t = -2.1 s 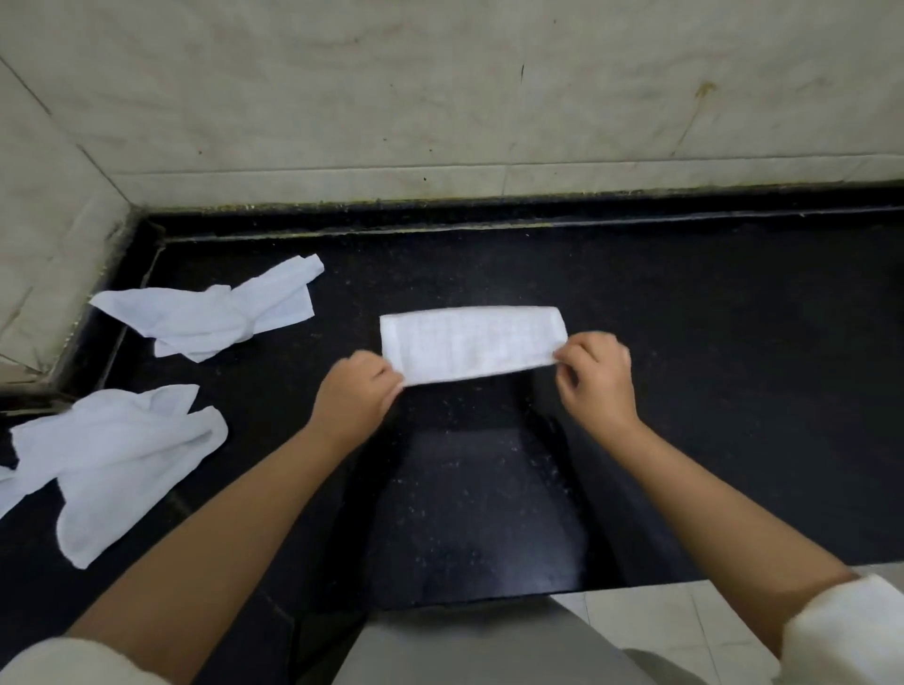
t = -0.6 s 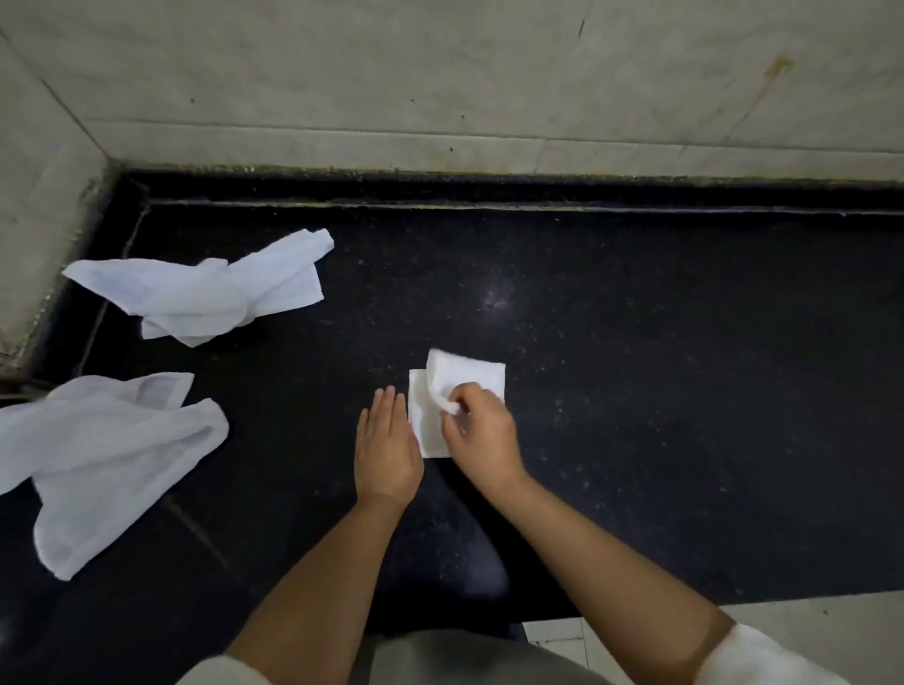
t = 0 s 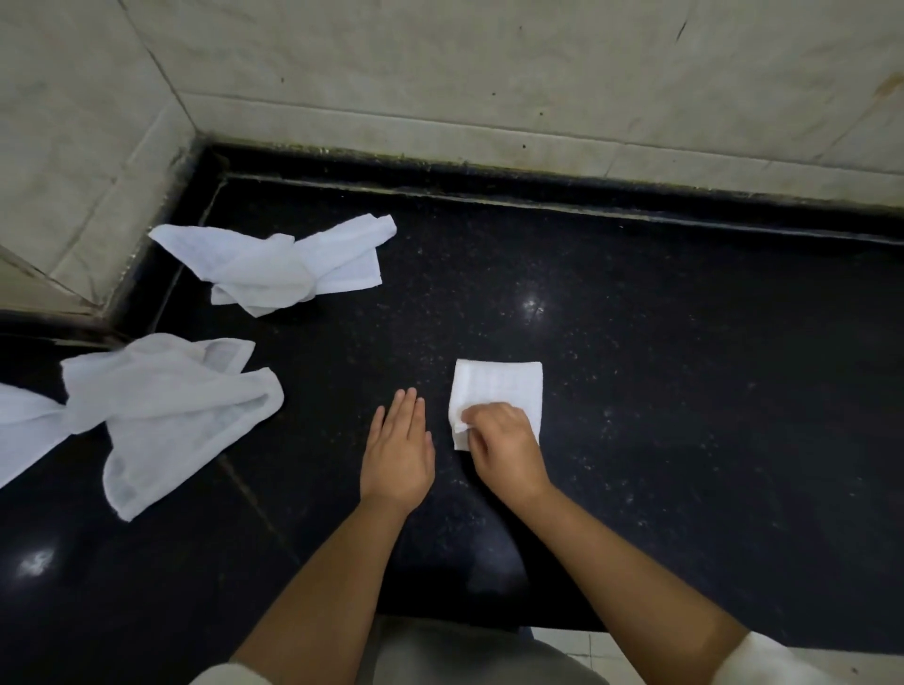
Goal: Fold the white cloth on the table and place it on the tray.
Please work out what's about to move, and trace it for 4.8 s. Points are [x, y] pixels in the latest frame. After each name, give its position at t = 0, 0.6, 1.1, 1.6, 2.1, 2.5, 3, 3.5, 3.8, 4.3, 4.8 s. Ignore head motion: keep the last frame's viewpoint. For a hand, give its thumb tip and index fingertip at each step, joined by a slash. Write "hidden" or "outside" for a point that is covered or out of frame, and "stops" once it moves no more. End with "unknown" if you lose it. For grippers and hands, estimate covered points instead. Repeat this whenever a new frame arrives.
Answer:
white cloth: [497, 397] [497, 400] [496, 407] [666, 506] outside outside outside outside outside outside outside
left hand: [429, 424]/[415, 399] [429, 422]/[419, 382] [479, 454]/[481, 443] [602, 484]/[611, 476] outside outside outside outside outside outside outside
right hand: [479, 424]/[466, 426] [475, 444]/[469, 432] [543, 472]/[527, 458] [700, 528]/[679, 510] outside outside outside outside outside outside outside

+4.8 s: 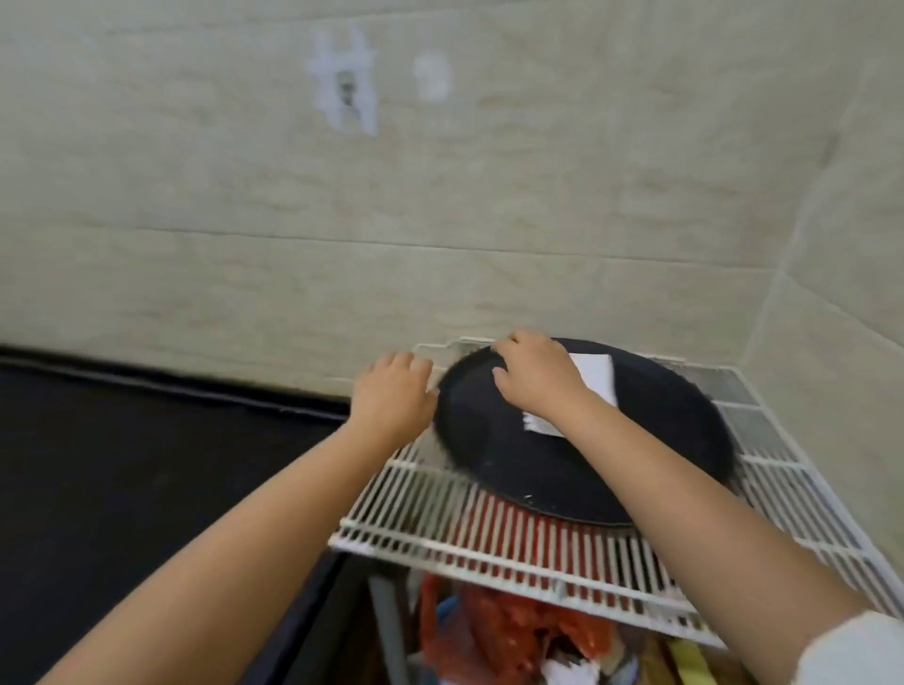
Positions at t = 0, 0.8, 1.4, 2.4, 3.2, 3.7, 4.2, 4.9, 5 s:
left hand: [434, 382]/[424, 357] outside outside outside outside outside outside outside outside
right hand: [498, 361]/[497, 342] outside outside outside outside outside outside outside outside

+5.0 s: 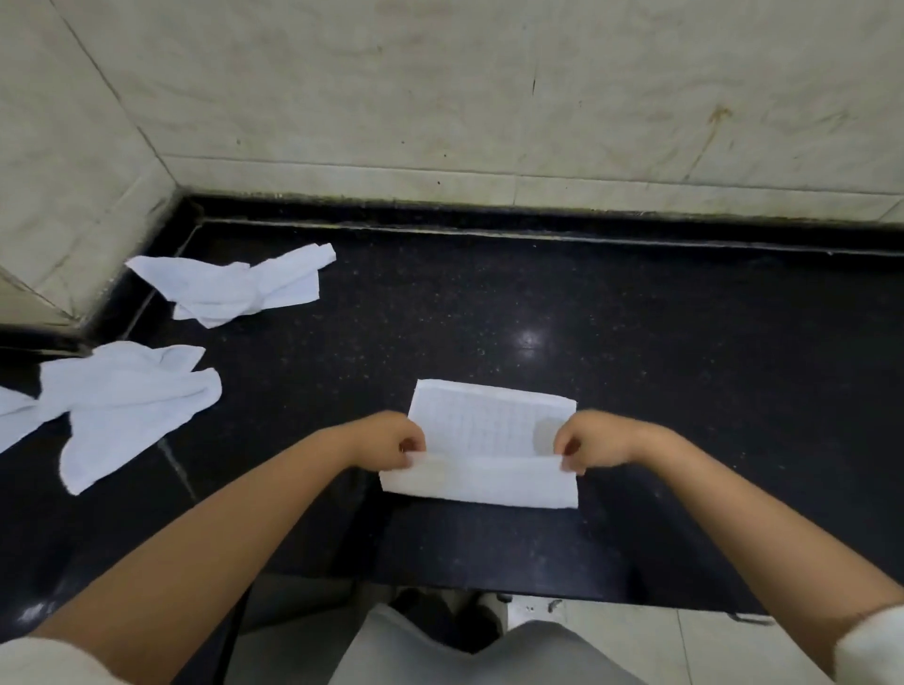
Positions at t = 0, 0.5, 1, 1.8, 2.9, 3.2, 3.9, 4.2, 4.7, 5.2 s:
white cloth: [484, 445] [493, 428] [494, 431] [467, 405] [415, 386] [417, 396] [417, 395] [421, 398] [491, 414] outside
left hand: [409, 454]/[417, 455] [436, 375]/[440, 370] [432, 381]/[439, 368] [382, 458]/[380, 453] [352, 398]/[340, 365] [345, 409]/[333, 374] [344, 411]/[335, 376] [404, 457]/[404, 429] [455, 423]/[471, 424] outside
right hand: [568, 466]/[569, 476] [581, 402]/[569, 404] [578, 404]/[570, 403] [547, 483]/[538, 457] [405, 412]/[405, 396] [401, 431]/[399, 426] [405, 456]/[404, 429] [466, 477]/[450, 442] [535, 454]/[524, 444] outside

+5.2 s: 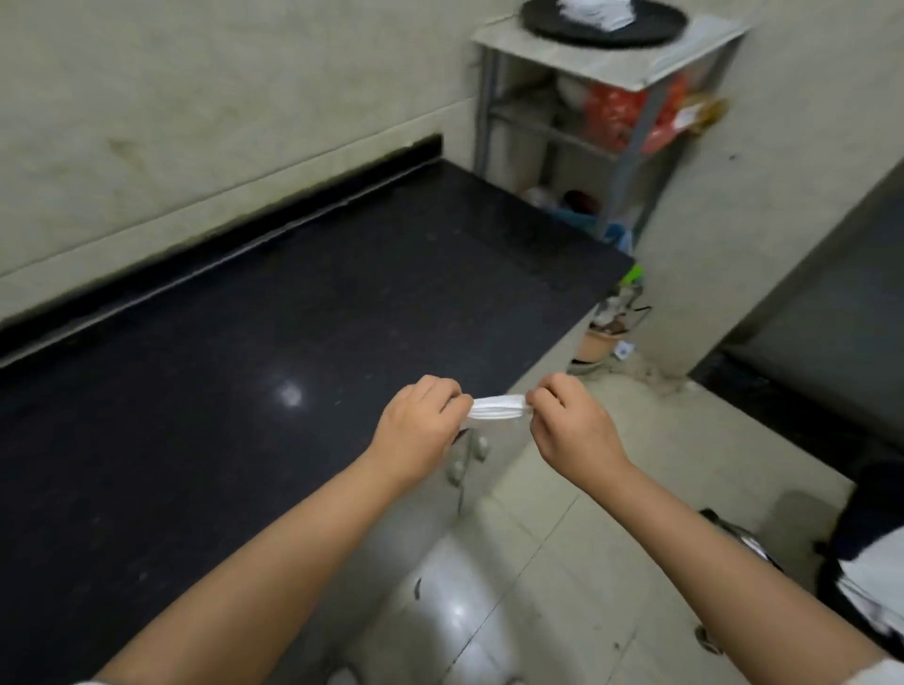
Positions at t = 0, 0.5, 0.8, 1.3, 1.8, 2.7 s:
white cloth: [497, 410] [638, 173] [673, 41] outside outside outside
left hand: [439, 404]/[449, 404] [573, 184]/[590, 172] [629, 41]/[625, 49] outside outside outside
right hand: [544, 408]/[539, 408] [677, 172]/[673, 174] [709, 29]/[699, 40] outside outside outside

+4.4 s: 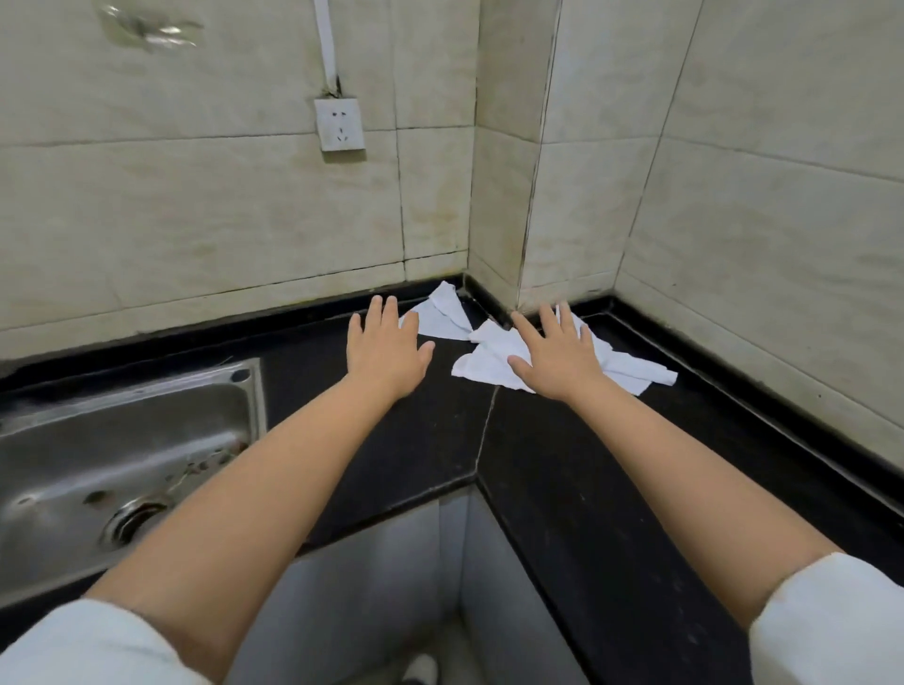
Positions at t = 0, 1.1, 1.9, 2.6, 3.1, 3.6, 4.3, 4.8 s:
white cloth: [493, 356] [506, 363] [717, 458] [678, 591] [680, 600] [741, 544] [687, 559] [689, 568]
left hand: [428, 336]/[409, 304] [486, 366]/[487, 359] [651, 427]/[647, 435] [655, 496]/[657, 508] [674, 507]/[678, 514] [698, 467]/[687, 469] [638, 503]/[633, 506] [661, 520]/[672, 485]
right hand: [511, 352]/[514, 308] [533, 376]/[535, 365] [760, 535]/[758, 534] [797, 651]/[782, 649] [809, 671]/[797, 672] [863, 624]/[851, 612] [737, 652]/[743, 657] [738, 657]/[731, 667]

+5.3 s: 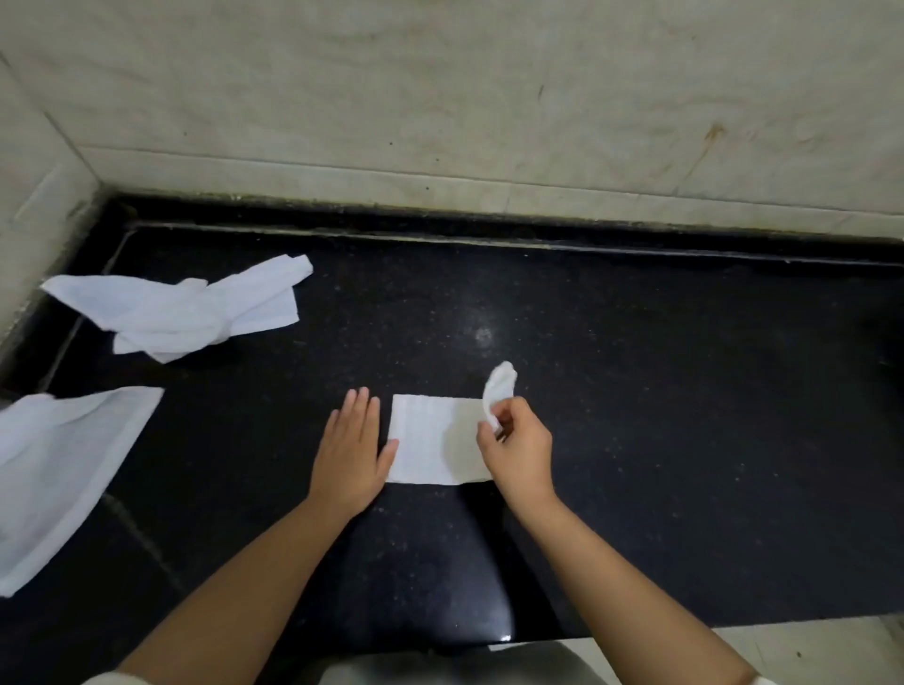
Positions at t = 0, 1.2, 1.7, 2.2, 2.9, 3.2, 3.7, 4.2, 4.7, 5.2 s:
white cloth: [452, 435] [421, 433] [431, 441] [639, 564] outside outside outside outside outside outside
left hand: [398, 430]/[370, 392] [333, 465]/[312, 421] [357, 479]/[337, 446] [603, 578]/[603, 564] outside outside outside outside outside outside
right hand: [486, 424]/[489, 424] [421, 483]/[403, 465] [481, 480]/[465, 476] [669, 611]/[654, 589] outside outside outside outside outside outside

